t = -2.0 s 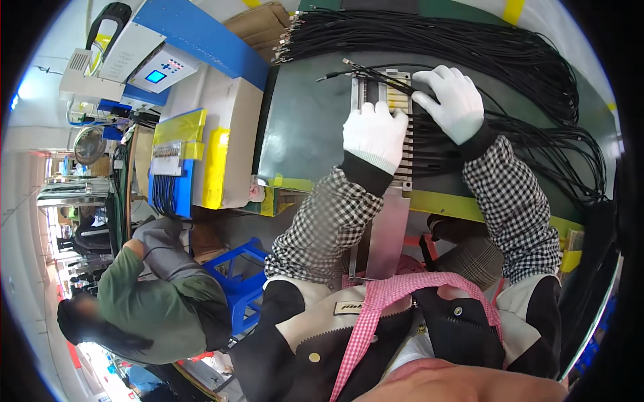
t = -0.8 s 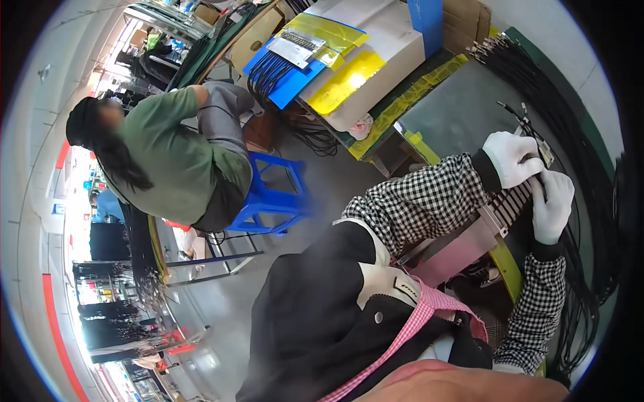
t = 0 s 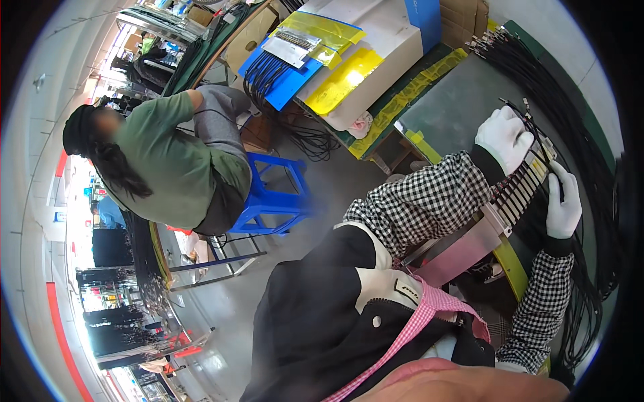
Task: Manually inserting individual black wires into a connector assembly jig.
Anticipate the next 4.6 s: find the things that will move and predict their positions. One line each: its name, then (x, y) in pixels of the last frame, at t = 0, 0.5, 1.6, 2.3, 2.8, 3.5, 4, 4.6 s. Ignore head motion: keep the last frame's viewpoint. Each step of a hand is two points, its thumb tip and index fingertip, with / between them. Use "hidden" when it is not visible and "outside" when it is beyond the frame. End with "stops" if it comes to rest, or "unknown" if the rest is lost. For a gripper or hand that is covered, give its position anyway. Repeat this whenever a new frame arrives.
black cable with metal plug: (549, 171) (544, 168) (549, 176) (550, 184) stops
black cable with metal plug: hidden hidden (541, 159) (544, 161) (538, 156) (549, 149) (534, 156) (540, 156)
left hand: (526, 138)/(519, 139) (527, 144)/(518, 145) (500, 136)/(511, 129) (519, 167)/(523, 158) (508, 115)/(512, 108) (520, 121)/(525, 114) (528, 138)/(533, 127) (522, 124)/(524, 114)
right hand: (551, 178)/(551, 164) (550, 182)/(552, 170) (544, 178)/(544, 175) (543, 180)/(545, 177) (545, 161)/(549, 152) (549, 153)/(553, 144) (532, 161)/(538, 153) (540, 167)/(543, 156)

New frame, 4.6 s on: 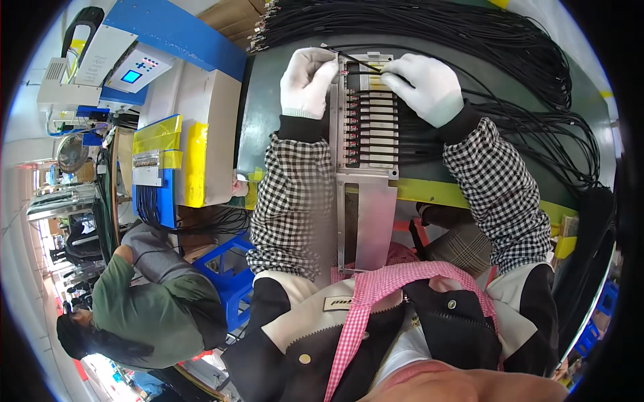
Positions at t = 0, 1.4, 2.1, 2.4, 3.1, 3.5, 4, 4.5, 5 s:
black cable with metal plug: (378, 72) (387, 90) (389, 84) stops
black cable with metal plug: (374, 68) (388, 66) (389, 52) (393, 48) (402, 59) (380, 85) (379, 70) (380, 77) (384, 73)
left hand: (334, 67)/(331, 55) (347, 88)/(349, 81) (334, 73)/(329, 52) (319, 72)/(311, 48) (325, 65)/(324, 62) (367, 85)/(365, 85) (346, 69)/(345, 73) (339, 73)/(330, 78) (326, 74)/(327, 68)
right hand: (387, 81)/(383, 68) (400, 88)/(389, 75) (409, 57)/(405, 44) (416, 53)/(410, 44) (426, 61)/(420, 59) (391, 84)/(379, 55) (392, 70)/(384, 51) (391, 80)/(391, 74) (395, 73)/(398, 69)

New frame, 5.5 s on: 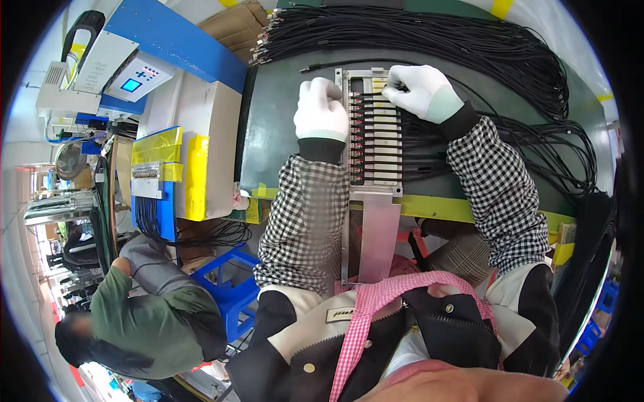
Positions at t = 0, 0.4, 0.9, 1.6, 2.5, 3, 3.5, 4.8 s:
left hand: (329, 108)/(337, 92) (354, 105)/(368, 90) (367, 89)/(362, 94) (396, 72)/(391, 78) (387, 74)/(379, 79) (390, 73)/(385, 78) stops
right hand: (389, 93)/(396, 88) (409, 94)/(418, 92) (439, 88)/(431, 79) (420, 45)/(417, 40) (423, 68)/(419, 58) (423, 71)/(417, 61) stops

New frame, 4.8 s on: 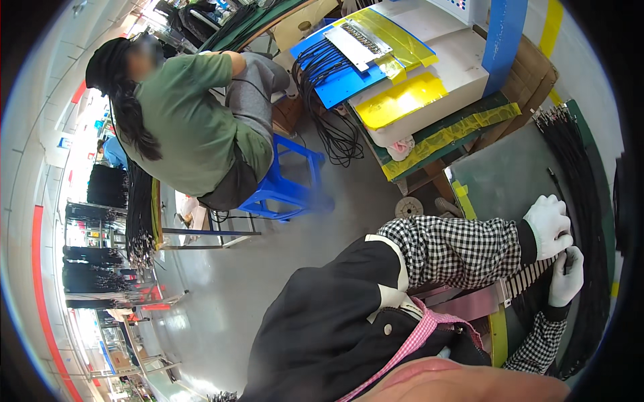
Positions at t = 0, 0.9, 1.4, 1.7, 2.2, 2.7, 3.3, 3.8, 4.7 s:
left hand: (565, 238)/(560, 235) (565, 239)/(560, 237) (565, 238)/(559, 237) (566, 240)/(561, 237) (564, 242)/(562, 237) (564, 241)/(562, 239) (563, 237)/(555, 234) (560, 215)/(553, 206) (537, 201)/(549, 199)

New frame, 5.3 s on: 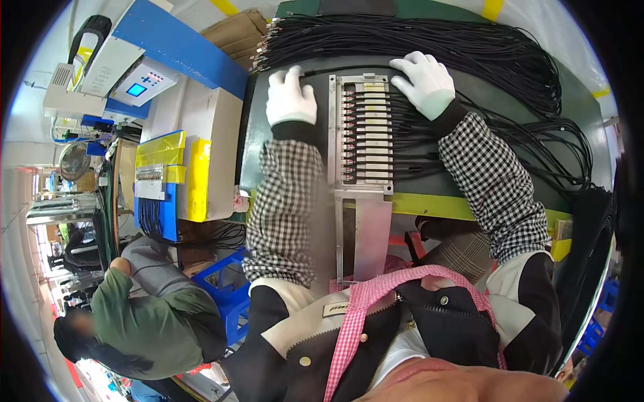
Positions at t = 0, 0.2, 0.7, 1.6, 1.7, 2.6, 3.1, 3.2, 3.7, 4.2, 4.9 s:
black cable with metal plug: (382, 66) (380, 71) (411, 51) (426, 52) (422, 52) (417, 59) (413, 76) (400, 72) (369, 86) (344, 84) (334, 84)
left hand: (306, 86)/(302, 70) (297, 78)/(296, 74) (322, 62)/(323, 60) (381, 76)/(385, 65) (380, 79)/(382, 66) (372, 81)/(380, 70) (371, 86)/(374, 72) (367, 88)/(369, 69) (349, 89)/(351, 69) (337, 91)/(342, 76) (316, 86)/(319, 75)
right hand: (400, 75)/(396, 65) (398, 74)/(393, 61) (425, 61)/(423, 54) (413, 74)/(405, 65) (412, 75)/(405, 66) (402, 85)/(394, 71) (395, 94)/(392, 93) (379, 79)/(375, 74) (367, 95)/(372, 90) (354, 94)/(350, 79) (364, 80)/(361, 70)

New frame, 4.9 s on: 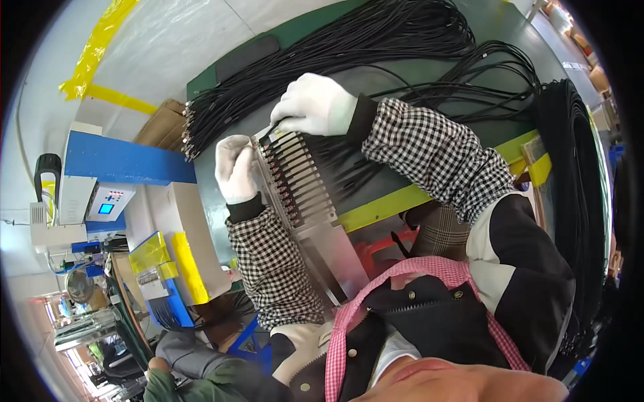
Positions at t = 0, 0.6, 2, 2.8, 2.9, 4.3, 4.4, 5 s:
metal connector jig with sliding cover: (304, 203) (304, 203) (304, 203) (304, 199) (307, 191) (298, 178) (298, 178) (280, 261)
black cable with metal plug: (272, 131) (288, 140) (290, 126) hidden hidden hidden hidden hidden
left hand: (248, 148)/(246, 137) (249, 143)/(250, 135) (265, 153)/(269, 137) (353, 287)/(349, 270) (348, 284)/(347, 270) (355, 241)/(375, 243) (365, 225)/(381, 223) (310, 274)/(297, 251)
right hand: (285, 124)/(280, 115) (300, 134)/(288, 127) (312, 121)/(295, 114) (312, 119)/(300, 117) (338, 138)/(329, 144) (319, 122)/(294, 94) (318, 118)/(294, 93) (205, 200)/(197, 184)

